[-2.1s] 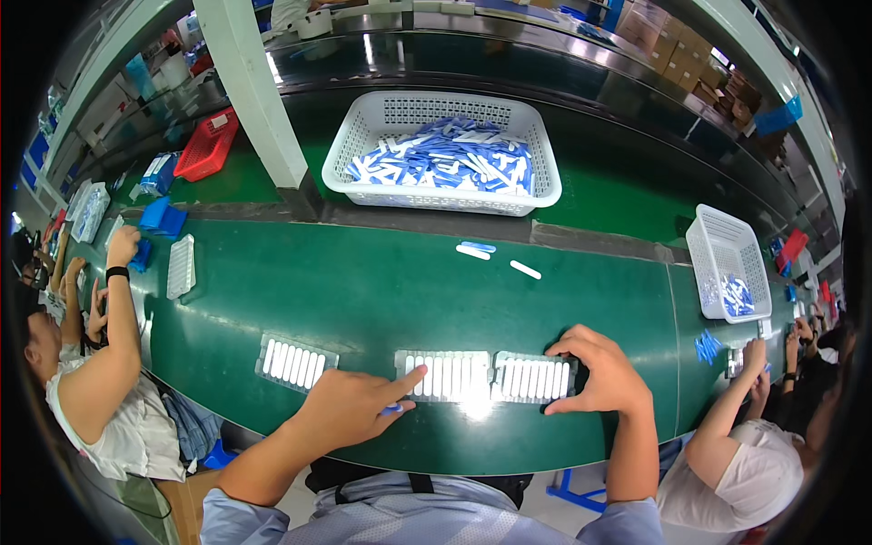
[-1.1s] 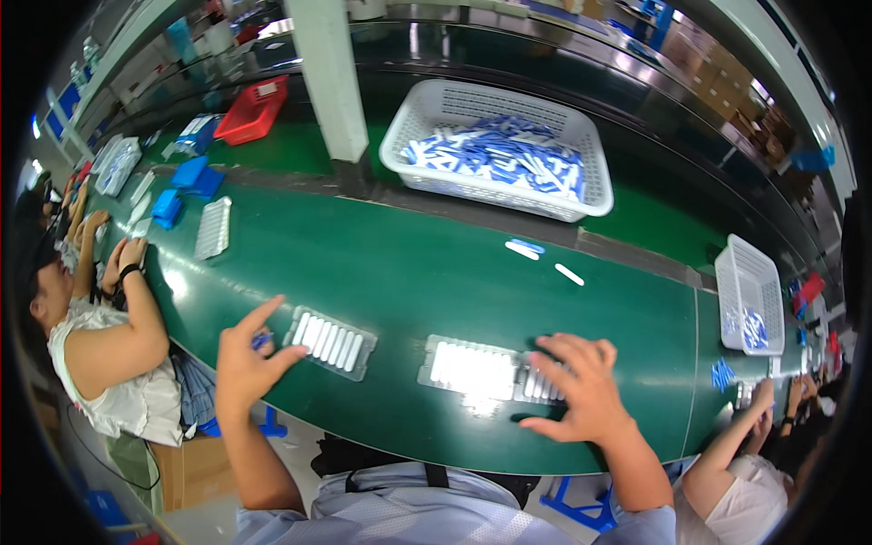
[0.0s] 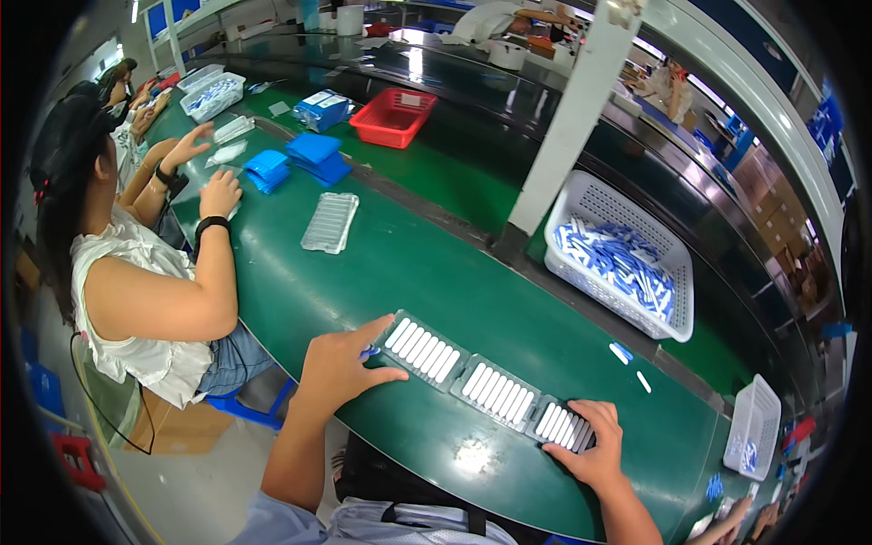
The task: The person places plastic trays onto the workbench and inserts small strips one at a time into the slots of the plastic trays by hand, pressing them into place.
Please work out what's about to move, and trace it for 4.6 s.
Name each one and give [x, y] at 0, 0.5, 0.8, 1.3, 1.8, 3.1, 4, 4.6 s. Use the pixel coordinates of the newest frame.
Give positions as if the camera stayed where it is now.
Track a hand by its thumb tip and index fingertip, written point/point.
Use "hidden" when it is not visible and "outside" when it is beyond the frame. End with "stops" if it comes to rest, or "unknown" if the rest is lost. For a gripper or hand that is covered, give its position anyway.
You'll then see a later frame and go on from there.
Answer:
clear tray filled with strips: [422, 350] [347, 310] [291, 283] [266, 272] stops
clear tray filled with strips: [497, 394] [424, 351] [364, 318] [335, 303] [325, 301] stops
clear tray filled with strips: [563, 428] [497, 389] [432, 350] [388, 326] [396, 339] stops
clear slotted plastic tray: [331, 225] [331, 225] [331, 225] [331, 225] hidden [562, 408] [567, 394] [560, 393]
clear slotted plastic tray: [328, 221] [328, 221] [328, 221] [328, 221] [336, 207] [565, 399] [582, 396] [622, 379]
bunch of blue and white strips: [369, 353] [319, 358] [330, 366] [335, 358] [344, 360] [495, 403] [495, 377] [506, 371]
left hand: [407, 378]/[389, 319] [351, 343]/[339, 330] [356, 349]/[347, 341] [364, 348]/[351, 335] [364, 346]/[356, 334] [509, 437]/[523, 372] [513, 409]/[508, 362] [521, 405]/[502, 372]
right hand: [546, 447]/[575, 408] [480, 408]/[501, 367] [418, 369]/[431, 324] [368, 347]/[380, 291] [301, 232]/[346, 185] [546, 431]/[569, 372] [561, 424]/[589, 371] [597, 403]/[638, 353]

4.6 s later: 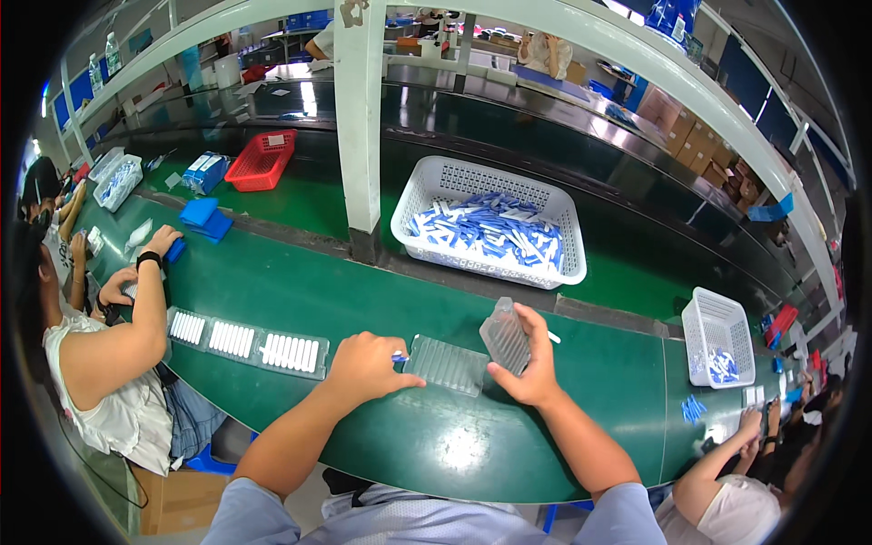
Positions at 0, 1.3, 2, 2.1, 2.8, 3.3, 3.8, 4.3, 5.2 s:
clear slotted plastic tray: [447, 365] [468, 350] [460, 333] stops
clear slotted plastic tray: [505, 337] [525, 363] [542, 348] stops
bunch of blue and white strips: [399, 358] [405, 373] [421, 370] [420, 370] [390, 346] [400, 359] [393, 352] [391, 353] [397, 358]
blue and white strip: hidden hidden hidden hidden hidden [422, 349] [446, 325] [447, 335] [449, 351]
left hand: [424, 386]/[398, 361] [430, 377]/[421, 351] [435, 374]/[453, 369] [435, 377]/[452, 372] [405, 349]/[419, 339] [418, 363]/[433, 359] [408, 353]/[425, 350] [401, 340]/[422, 347] [407, 347]/[428, 352]
right hand: [493, 366]/[520, 307] [525, 393]/[524, 357] [471, 389]/[472, 363] [454, 371]/[457, 350] [447, 359]/[441, 341] [439, 340]/[437, 329] [468, 328]/[462, 321] [478, 326]/[481, 327] [454, 402]/[451, 366]

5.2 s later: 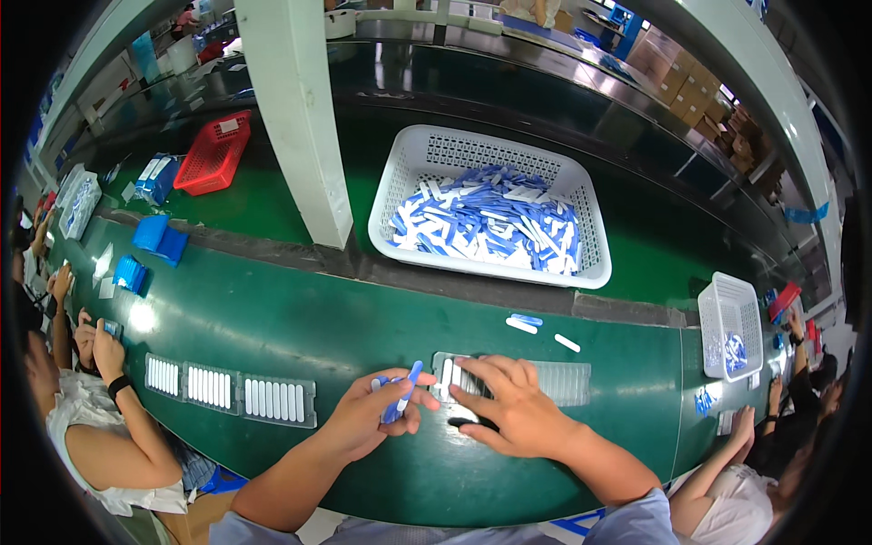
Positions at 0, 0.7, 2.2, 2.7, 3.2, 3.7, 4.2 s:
bunch of blue and white strips: [396, 394] [401, 392] [397, 400] [377, 385] [391, 393] [396, 387] [399, 397]
blue and white strip: hidden [499, 327] [466, 380] stops
blue and white strip: hidden hidden [442, 401] [477, 377] stops
blue and white strip: hidden hidden hidden hidden [438, 392] [496, 376] [481, 372]
left hand: [407, 381]/[432, 380] [428, 401]/[443, 391] [429, 407]/[436, 400] [407, 387]/[414, 380] [424, 397]/[431, 389] [414, 394]/[429, 363] [421, 402]/[439, 381]
right hand: [466, 434]/[459, 394] [505, 338]/[507, 340] [476, 403]/[478, 392] [492, 375]/[496, 375] [457, 397]/[460, 374] [500, 377]/[498, 375] [488, 377]/[492, 343]

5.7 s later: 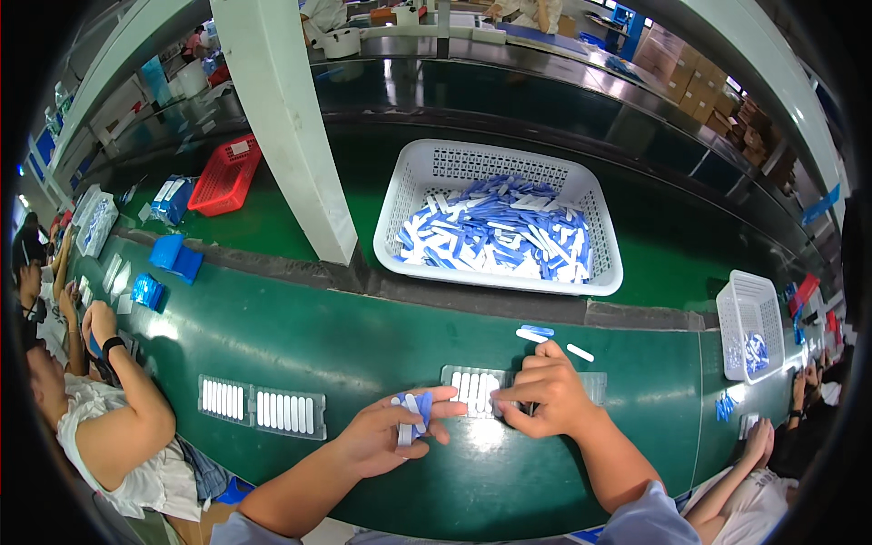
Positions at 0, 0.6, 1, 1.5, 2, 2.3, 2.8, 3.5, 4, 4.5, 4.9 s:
bunch of blue and white strips: [413, 413] [413, 415] [412, 413] [413, 416] [434, 432] [424, 427] [411, 425] [460, 428] [449, 432] [460, 454] [437, 433]
blue and white strip: [497, 398] [508, 391] [502, 381] [501, 391] [500, 393] [500, 394] [500, 394] [506, 390] stops
blue and white strip: hidden hidden hidden hidden [464, 422] [524, 377] [514, 394] stops
blue and white strip: hidden hidden hidden hidden hidden hidden hidden hidden hidden [492, 462] [523, 403]
left hand: [419, 420]/[449, 392] [411, 422]/[451, 396] [413, 421]/[451, 392] [414, 424]/[452, 394] [435, 445]/[466, 406] [430, 440]/[462, 411] [412, 445]/[421, 439] [462, 431]/[483, 400] [469, 430]/[493, 417] [484, 465]/[503, 456] [459, 448]/[470, 447]
right hand: [508, 402]/[505, 400] [515, 392]/[523, 397] [510, 393]/[514, 394] [511, 398]/[506, 393] [467, 425]/[469, 414] [515, 384]/[523, 380] [510, 431]/[520, 412] [504, 430]/[510, 401] [503, 438]/[509, 413] [497, 451]/[497, 443] [538, 406]/[534, 394]

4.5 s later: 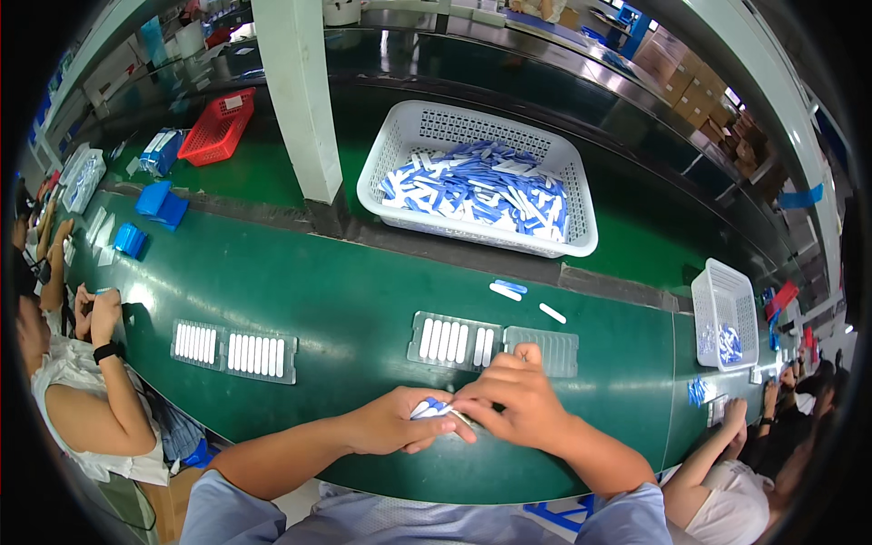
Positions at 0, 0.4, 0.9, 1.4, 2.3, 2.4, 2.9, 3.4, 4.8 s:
clear slotted plastic tray: [454, 342] [454, 342] [454, 342] [450, 344] [447, 369] stops
bunch of blue and white strips: [429, 407] [407, 383] [426, 439] [411, 339] [375, 321] [361, 305] [364, 310] [368, 312] [379, 322]
blue and white strip: [426, 338] [426, 338] [426, 338] [424, 340] [412, 354] [410, 356] [402, 365] [399, 366] [408, 363]
blue and white strip: [436, 339] [436, 339] [436, 339] [434, 341] [423, 354] [422, 356] [414, 365] stops
blue and white strip: [444, 341] [444, 341] [444, 341] [442, 342] [433, 356] [432, 357] stops
blue and white strip: [454, 342] [454, 342] [454, 342] [452, 343] [444, 357] [443, 359] stops
blue and white strip: [462, 343] [462, 343] [462, 343] [460, 344] [453, 359] [452, 361] [447, 371] [451, 368] [453, 366]
blue and white strip: [480, 346] [480, 346] [480, 346] hidden hidden hidden [459, 371] [461, 368] [466, 363]
blue and white strip: [488, 347] [488, 347] [488, 347] hidden hidden hidden [471, 370] [473, 365] [476, 363]
blue and white strip: [462, 417] [495, 354] [480, 358] [468, 360] [476, 366] [477, 366] [482, 370] [483, 364] [486, 361]
left hand: [453, 419]/[472, 413] [428, 400]/[440, 399] [446, 443]/[453, 440] [430, 389]/[432, 315] [423, 374]/[432, 302] [419, 351]/[421, 282] [414, 326]/[411, 301] [420, 327]/[416, 309] [427, 324]/[406, 348]
right hand: [467, 405]/[468, 395] [510, 358]/[506, 345] [504, 351]/[501, 347] [476, 352]/[469, 313] [460, 381]/[429, 344] [450, 404]/[418, 362] [450, 398]/[410, 358] [459, 393]/[415, 360] [462, 389]/[418, 353]

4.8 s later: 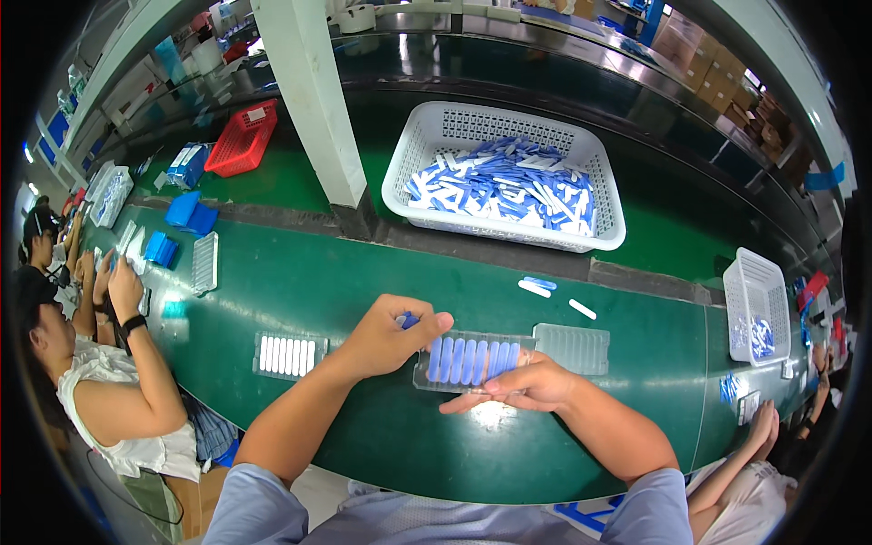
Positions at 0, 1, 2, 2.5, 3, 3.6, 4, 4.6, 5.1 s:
clear slotted plastic tray: [471, 362] [468, 375] [456, 360] [454, 362] [452, 362] [457, 360] [461, 360] [461, 356] [463, 351]
bunch of blue and white strips: [406, 320] [419, 346] [423, 343] [422, 347] [424, 346] [422, 345] [421, 343] [416, 337] [414, 329]
blue and white strip: [480, 362] hidden hidden hidden hidden hidden [468, 361] [466, 357] [466, 350]
blue and white strip: [493, 360] hidden hidden hidden hidden hidden [477, 362] [474, 356] [473, 350]
blue and white strip: [503, 360] hidden hidden hidden hidden hidden [487, 362] [483, 357] [483, 352]
blue and white strip: [514, 357] hidden hidden hidden hidden hidden [496, 363] [491, 353] hidden
left hand: [453, 321]/[433, 345] [445, 386]/[456, 330] [447, 393]/[428, 331] [445, 398]/[419, 333] [448, 395]/[420, 335] [447, 397]/[415, 336] [446, 394]/[418, 332] [441, 391]/[413, 331] [438, 383]/[415, 321]
right hand: [489, 386]/[447, 350] [502, 388]/[472, 356] [463, 398]/[463, 388] [462, 398]/[460, 387] [470, 379]/[458, 355] [478, 386]/[454, 358] [508, 360]/[487, 327] [501, 403]/[497, 362] [500, 398]/[496, 358]

